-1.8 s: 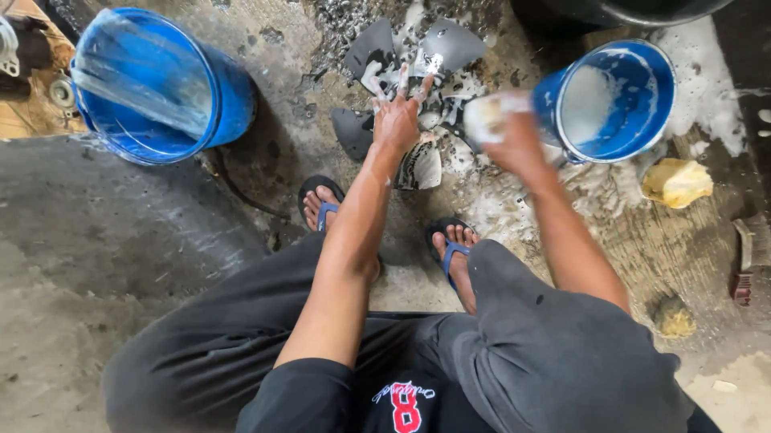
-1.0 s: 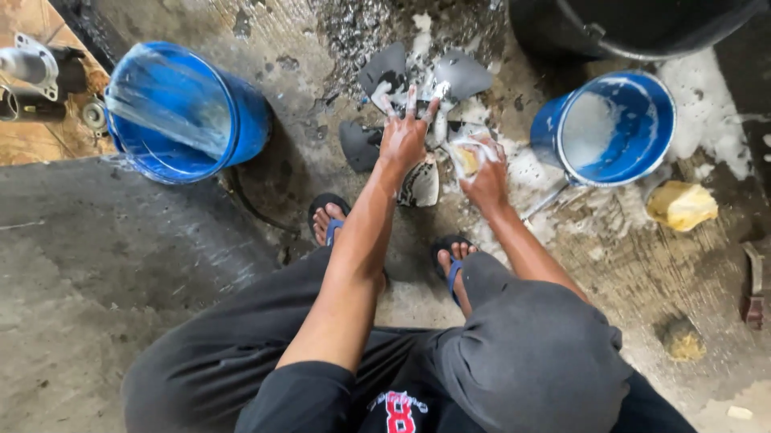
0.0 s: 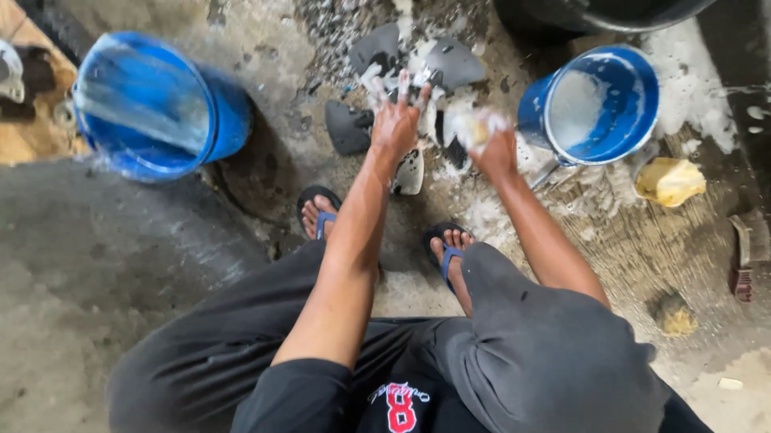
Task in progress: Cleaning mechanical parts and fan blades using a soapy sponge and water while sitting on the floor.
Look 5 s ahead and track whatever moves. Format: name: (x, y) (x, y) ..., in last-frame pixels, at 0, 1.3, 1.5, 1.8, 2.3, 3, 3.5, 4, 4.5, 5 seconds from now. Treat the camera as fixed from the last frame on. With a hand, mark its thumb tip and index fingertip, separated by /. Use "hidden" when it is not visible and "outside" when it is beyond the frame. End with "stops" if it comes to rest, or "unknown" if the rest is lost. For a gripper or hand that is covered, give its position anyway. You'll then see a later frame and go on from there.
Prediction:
black five-blade fan: (406, 108) (403, 110) (398, 108) (396, 110) (399, 115) (401, 123) (401, 118) (399, 117) (387, 102) (387, 109)
soapy yellow sponge: (478, 129) (558, 98) (580, 85) (461, 125) (455, 142) (449, 149) (465, 170) (477, 157) (473, 173) (561, 80)
left hand: (405, 121)/(436, 83) (399, 143)/(429, 90) (391, 128)/(417, 80) (390, 127)/(415, 85) (395, 126)/(420, 89) (398, 125)/(421, 98) (405, 121)/(423, 93) (401, 129)/(419, 89) (386, 121)/(408, 89) (374, 129)/(425, 106)
right hand: (473, 147)/(478, 117) (549, 111)/(563, 105) (571, 101)/(590, 81) (471, 144)/(458, 116) (454, 151)/(457, 125) (460, 156)/(444, 144) (462, 184)/(458, 160) (467, 165)/(469, 145) (480, 181)/(473, 164) (563, 97)/(574, 82)

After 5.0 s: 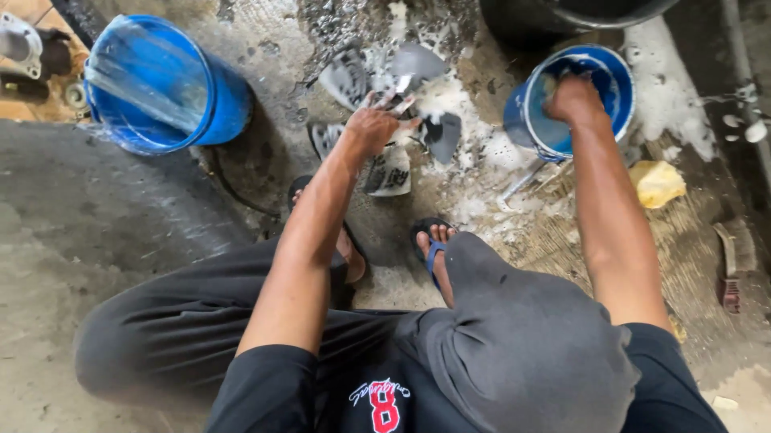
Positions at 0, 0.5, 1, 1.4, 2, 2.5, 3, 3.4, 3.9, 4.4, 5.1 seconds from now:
soapy yellow sponge: (551, 91) (578, 93) (432, 119) (434, 115) (433, 137) (425, 123) (428, 145) (440, 141) (552, 132) (552, 111) (429, 113)
left hand: (373, 136)/(421, 115) (375, 121)/(408, 90) (389, 135)/(410, 101) (387, 130)/(411, 99) (385, 129)/(411, 99) (385, 133)/(408, 103) (382, 128)/(409, 100) (383, 130)/(407, 100) (381, 138)/(407, 97) (407, 148)/(397, 87) (386, 143)/(396, 98)
right hand: (553, 107)/(563, 93) (577, 107)/(585, 84) (431, 138)/(432, 114) (437, 135)/(437, 108) (440, 144)/(435, 118) (432, 133)/(428, 106) (431, 159)/(426, 137) (439, 152)/(437, 135) (545, 145)/(558, 117) (557, 112)/(565, 101) (434, 129)/(437, 105)

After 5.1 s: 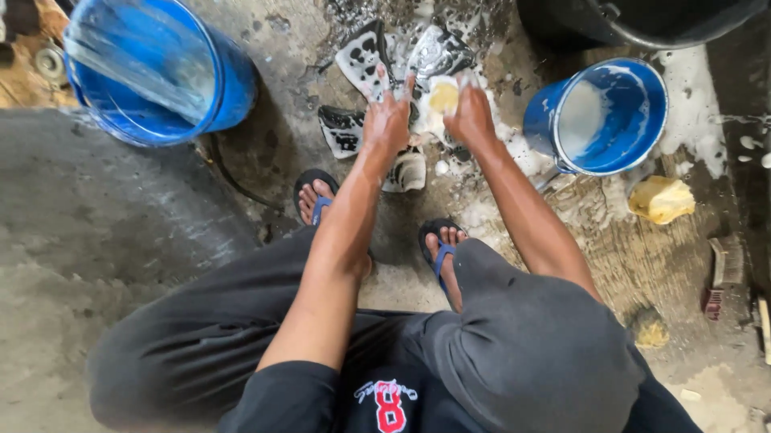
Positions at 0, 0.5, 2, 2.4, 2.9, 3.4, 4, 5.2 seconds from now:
black five-blade fan: (400, 108) (400, 112) (404, 100) (407, 100) (402, 94) (403, 99) (405, 94) (417, 64)
soapy yellow sponge: (443, 97) (443, 115) (530, 165) (572, 119) (449, 120) (450, 95) (470, 137) (571, 85)
left hand: (393, 124)/(410, 77) (393, 117)/(417, 77) (401, 127)/(420, 98) (419, 130)/(431, 65) (396, 114)/(425, 69) (399, 106)/(428, 74) (399, 99)/(430, 66) (420, 144)/(436, 128)
right hand: (446, 116)/(453, 90) (453, 132)/(457, 126) (547, 171)/(549, 142) (575, 132)/(581, 136) (460, 139)/(472, 98) (454, 112)/(463, 90) (474, 149)/(476, 115) (557, 104)/(583, 94)

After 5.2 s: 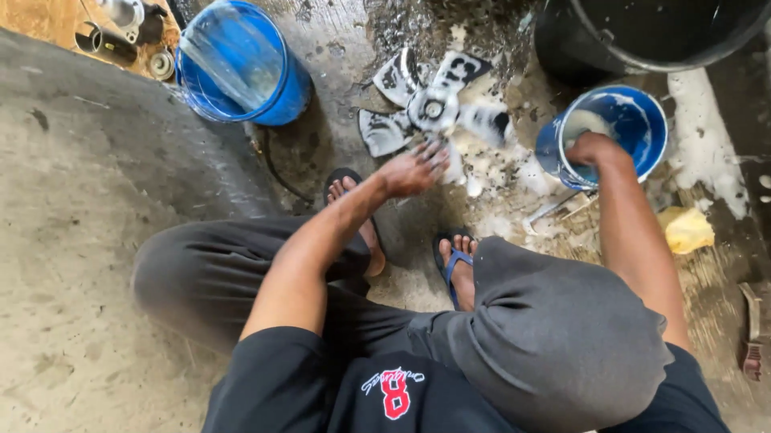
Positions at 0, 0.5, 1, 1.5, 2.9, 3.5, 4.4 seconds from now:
black five-blade fan: (432, 109) (418, 124) (415, 142) (420, 150) (421, 148) (418, 148) (416, 151)
soapy yellow sponge: (573, 142) (597, 129) (467, 153) (456, 171) (451, 155) (470, 169) (577, 165)
left hand: (432, 173)/(447, 160) (376, 60)/(371, 49) (417, 159)/(405, 104) (428, 178)/(426, 120) (426, 180)/(429, 122) (420, 181)/(426, 122) (401, 166)/(441, 145)
right hand: (561, 157)/(586, 150) (590, 136)/(594, 104) (461, 170)/(461, 142) (463, 180)/(461, 151) (450, 174)/(458, 145) (465, 185)/(475, 155) (576, 178)/(589, 162)

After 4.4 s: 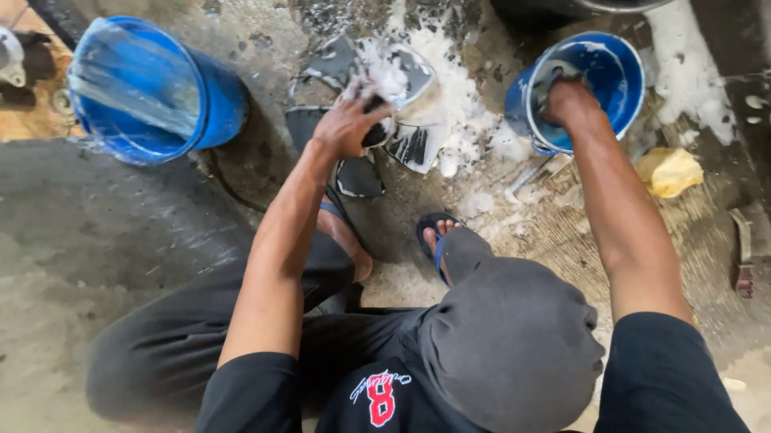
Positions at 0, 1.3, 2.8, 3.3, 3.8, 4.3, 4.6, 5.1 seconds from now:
black five-blade fan: (366, 118) (389, 103) (390, 107) (392, 104) (389, 113) (382, 98) (381, 106) (386, 111)
soapy yellow sponge: (548, 96) (442, 126) (431, 100) (431, 144) (587, 89) (553, 88) (559, 77) (461, 113)
left hand: (353, 138)/(392, 105) (390, 127)/(413, 78) (389, 127)/(413, 79) (391, 125)/(416, 79) (373, 133)/(418, 94) (406, 123)/(377, 63) (378, 108)/(391, 71) (381, 112)/(411, 80)
right hand: (548, 111)/(562, 90) (446, 148)/(452, 108) (434, 113)/(441, 77) (434, 159)/(443, 114) (585, 103)/(603, 65) (561, 99)/(565, 99) (553, 97)/(552, 55) (461, 131)/(461, 105)

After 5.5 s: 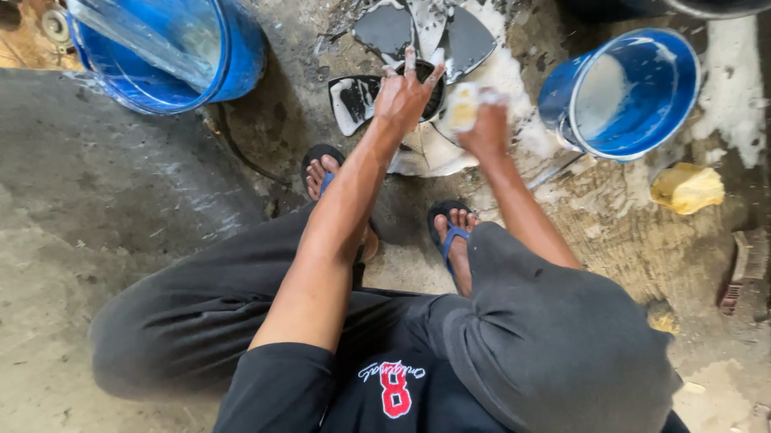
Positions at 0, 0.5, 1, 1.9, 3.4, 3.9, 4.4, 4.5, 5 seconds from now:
soapy yellow sponge: (463, 109) (450, 117) (453, 130) (586, 111) (474, 107) (455, 98) (461, 144) (480, 132) (512, 181)
left hand: (408, 90)/(442, 63) (406, 95)/(442, 65) (407, 96)/(447, 69) (392, 107)/(450, 74) (406, 98)/(434, 51) (410, 107)/(433, 56) stops
right hand: (456, 124)/(463, 101) (452, 128)/(458, 108) (460, 141)/(463, 112) (588, 132)/(604, 124) (474, 124)/(475, 107) (460, 115)/(465, 96) (460, 136)/(468, 124) (478, 135)/(483, 115) (514, 196)/(528, 170)

